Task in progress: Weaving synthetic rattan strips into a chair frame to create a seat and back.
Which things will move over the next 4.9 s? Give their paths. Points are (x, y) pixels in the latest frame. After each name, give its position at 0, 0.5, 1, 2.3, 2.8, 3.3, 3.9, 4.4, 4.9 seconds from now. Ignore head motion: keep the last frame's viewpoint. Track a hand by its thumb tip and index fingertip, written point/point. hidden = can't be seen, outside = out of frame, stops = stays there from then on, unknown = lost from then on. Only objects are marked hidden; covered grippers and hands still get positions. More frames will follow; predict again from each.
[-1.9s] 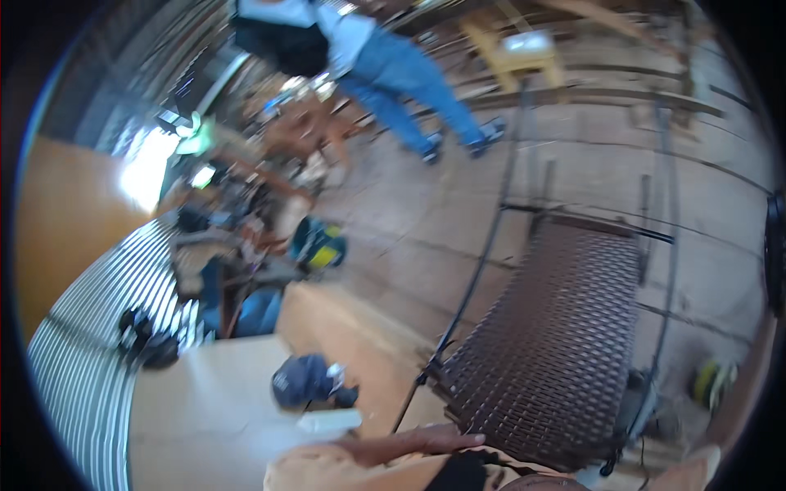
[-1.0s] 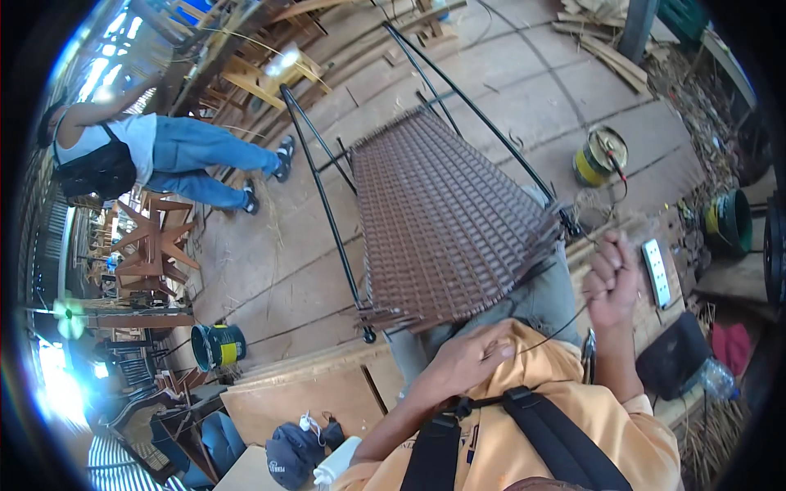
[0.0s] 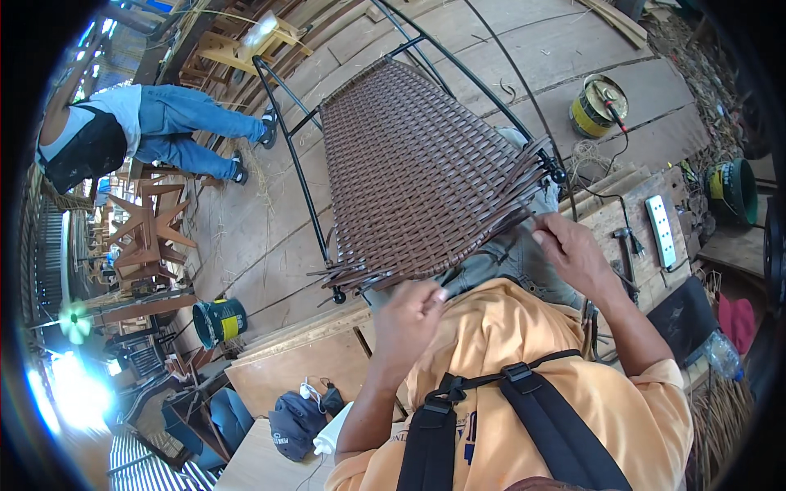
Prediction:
long brown rattan strip: (540, 123) (536, 111) (556, 89) (544, 71) (547, 74) (524, 60) (537, 101) (527, 105) (486, 94)
short brown rattan strip: hidden hidden hidden hidden (327, 321) (421, 410) hidden hidden hidden
left hand: (439, 294)/(436, 291) (397, 287)/(383, 283) (404, 286)/(386, 292) (410, 286)/(392, 296) (314, 350)/(313, 361) (409, 376)/(416, 380) (334, 349)/(334, 350) (447, 255)/(436, 256) (453, 251)/(449, 256)
right hand: (541, 239)/(538, 232) (512, 215)/(514, 212) (519, 226)/(519, 210) (517, 173)/(532, 161) (514, 165)/(531, 146) (562, 128)/(555, 119) (546, 206)/(540, 203) (500, 213)/(485, 199) (493, 211)/(507, 208)

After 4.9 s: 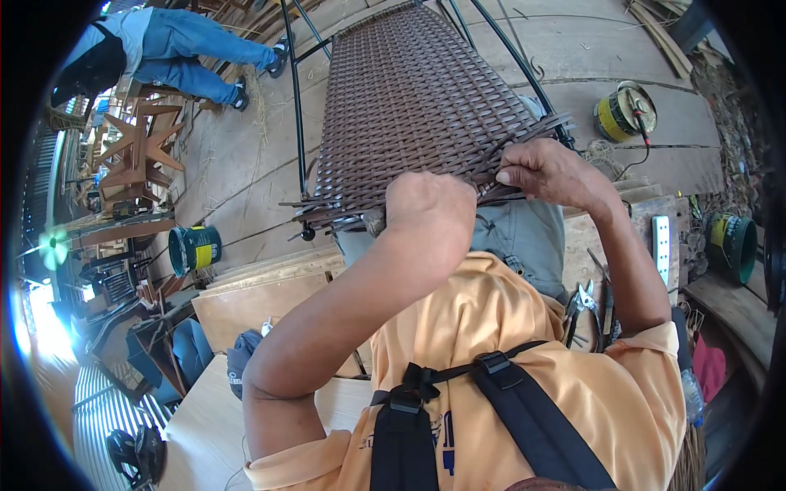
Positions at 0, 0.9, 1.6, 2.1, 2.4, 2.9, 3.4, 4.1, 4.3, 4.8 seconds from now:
black metal chair frame with brown woven rattan panel: (411, 104) (413, 110) (395, 105) (391, 116) (399, 114) (402, 112) (375, 119) (391, 122) (389, 125) (373, 128)
long brown rattan strip: (522, 55) (544, 73) (548, 63) (535, 62) (540, 60) (539, 62) (523, 45) (530, 46) (528, 49) (514, 41)
small pointed metal weaving tool: hidden hidden (448, 179) (396, 207) (418, 213) (432, 215) (361, 233) (390, 224) (388, 225) (366, 236)
left hand: (449, 209)/(442, 214) (469, 202)/(444, 205) (444, 198)/(416, 206) (384, 222)/(369, 228) (403, 221)/(389, 224) (423, 216)/(404, 224) (352, 235)/(330, 248) (387, 234)/(367, 241) (391, 244)/(367, 244) (382, 244)/(370, 242)
right hand: (501, 177)/(516, 177) (486, 191)/(500, 184) (485, 148)/(487, 141) (465, 200)/(479, 196) (477, 194)/(497, 189) (459, 205)/(471, 196) (399, 218)/(407, 209) (427, 204)/(450, 201) (423, 206)/(446, 202) (413, 221)/(423, 210)

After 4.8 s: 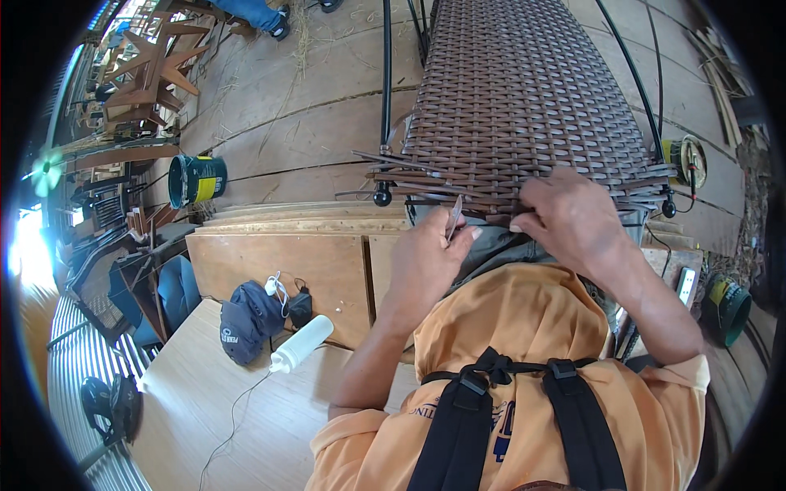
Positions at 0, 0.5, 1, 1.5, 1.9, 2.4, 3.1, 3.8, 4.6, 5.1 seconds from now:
black metal chair frame with brown woven rattan panel: (516, 104) (514, 104) (501, 97) (529, 109) (532, 102) (594, 105) (566, 87) (554, 64) (515, 61) (522, 95)
long brown rattan strip: (660, 86) (657, 65) (655, 53) (659, 52) (662, 52) (662, 52) (665, 50) (689, 113) (703, 138) (625, 56)
small pointed metal weaving tool: (454, 217) (477, 223) (427, 212) (417, 212) (385, 232) (485, 221) (618, 211) (683, 222) (700, 216) (612, 117)
metal snips with dark handles: (616, 331) (616, 331) (616, 331) (616, 331) (616, 331) (597, 336) (653, 338) (635, 249) (627, 270) hidden
left hand: (473, 232)/(455, 224) (495, 229)/(482, 227) (448, 206)/(451, 212) (445, 215)/(445, 209) (409, 207)/(402, 207) (578, 193)/(567, 177) (603, 221)/(602, 204) (666, 237)/(658, 215) (687, 229)/(671, 204) (609, 128)/(571, 115)
right hand: (527, 221)/(543, 213) (534, 224)/(544, 216) (547, 230)/(548, 210) (570, 234)/(573, 217) (654, 295)/(655, 293) (597, 339)/(600, 338) (642, 342)/(632, 316) (617, 244)/(618, 240) (614, 267)/(615, 276) (601, 309)/(603, 302)

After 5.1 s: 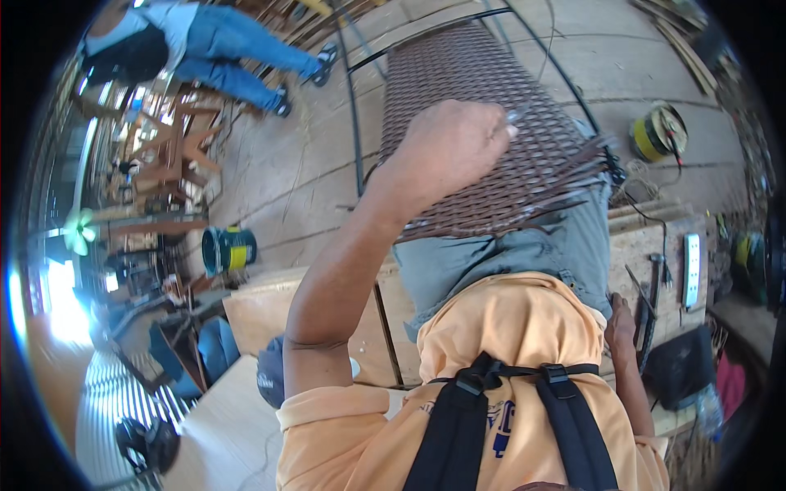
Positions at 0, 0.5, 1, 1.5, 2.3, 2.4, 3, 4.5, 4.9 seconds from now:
black metal chair frame with brown woven rattan panel: (479, 110) (479, 110) (479, 110) (479, 110) (479, 110) (479, 110) (470, 131) (459, 120) (455, 116)
long brown rattan strip: (543, 55) (378, 95) hidden hidden hidden hidden hidden hidden hidden
short brown rattan strip: hidden hidden (409, 375) (421, 382) (397, 339) (469, 290) (740, 176) (542, 178) (550, 185)
small pointed metal weaving tool: (513, 118) (324, 236) (360, 315) hidden hidden hidden (480, 235) (506, 216) (491, 217)
left hand: (508, 129)/(482, 132) (329, 237)/(325, 244) (367, 313)/(368, 319) (451, 367)/(441, 363) (412, 343)/(413, 339) (424, 339)/(424, 333) (477, 245)/(456, 248) (487, 231)/(476, 238) (486, 228)/(466, 236)
right hand: (613, 307)/(614, 300) (621, 312)/(623, 296) (605, 309)/(607, 302) (628, 272)/(640, 280) (456, 316)/(455, 311) (456, 312)/(455, 311) (726, 182)/(718, 161) (549, 176)/(558, 183) (549, 179)/(556, 182)

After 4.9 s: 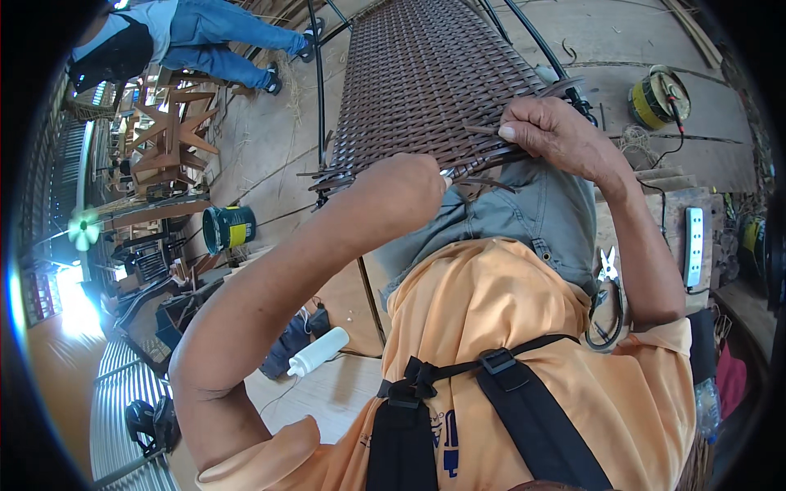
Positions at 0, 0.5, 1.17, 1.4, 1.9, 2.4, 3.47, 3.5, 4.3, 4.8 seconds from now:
black metal chair frame with brown woven rattan panel: (424, 80) (423, 86) (425, 83) (426, 79) (425, 79) (426, 73) (424, 80) (423, 79) (416, 94) (420, 99)
short brown rattan strip: (485, 130) (486, 148) (490, 149) (489, 150) (449, 150) (452, 141) (465, 149) (466, 149) (456, 151) (420, 158)
small pointed metal weaving tool: (447, 176) (454, 191) (444, 172) (437, 170) (440, 175) hidden (446, 173) (447, 173) (447, 190) (411, 188)
left hand: (440, 187)/(421, 197) (451, 207)/(430, 210) (416, 189)/(409, 194) (418, 185)/(409, 188) (430, 188)/(410, 191) (436, 185)/(418, 190) (440, 181)/(417, 183) (443, 181)/(418, 182) (445, 214)/(422, 212) (422, 212)/(397, 200)
right hand: (502, 131)/(516, 134) (502, 152)/(517, 149) (500, 145)/(515, 145) (500, 148)/(516, 145) (467, 160)/(463, 143) (465, 153)/(467, 139) (472, 143)/(485, 124) (479, 142)/(492, 127) (489, 160)/(499, 151) (485, 167)/(492, 157)

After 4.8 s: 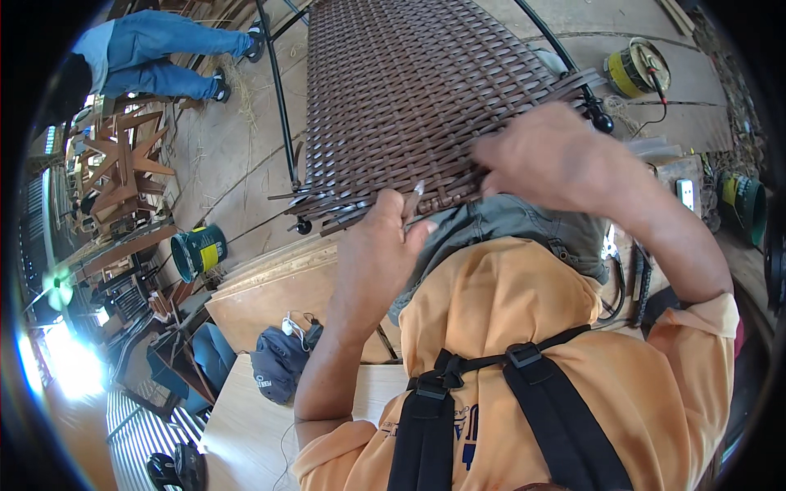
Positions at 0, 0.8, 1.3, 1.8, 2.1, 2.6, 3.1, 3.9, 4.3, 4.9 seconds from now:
black metal chair frame with brown woven rattan panel: (411, 92) (396, 90) (397, 100) (408, 96) (411, 99) (403, 105) (394, 105) (369, 107) (403, 86) (414, 79)
short brown rattan strip: (457, 179) (403, 224) (443, 174) (446, 181) (440, 188) (437, 195) (422, 193) (354, 209) hidden hidden
small pointed metal weaving tool: (414, 200) (356, 235) (405, 207) (409, 209) (409, 209) (413, 211) (393, 248) (359, 226) (344, 217) (388, 209)
left hand: (430, 226)/(400, 216) (383, 237)/(357, 255) (400, 223)/(376, 230) (376, 237)/(374, 240) (408, 221)/(379, 236) (417, 223)/(389, 230) (399, 257)/(378, 258) (378, 214)/(378, 229) (365, 207)/(368, 212) (407, 211)/(403, 222)
right hand: (505, 175)/(511, 162) (432, 211)/(431, 197) (472, 176)/(483, 173) (473, 182)/(494, 178) (468, 184)/(489, 181) (466, 186)/(482, 183) (455, 191)/(465, 184) (461, 160)/(462, 143) (537, 174)/(534, 187) (571, 141)/(571, 150)

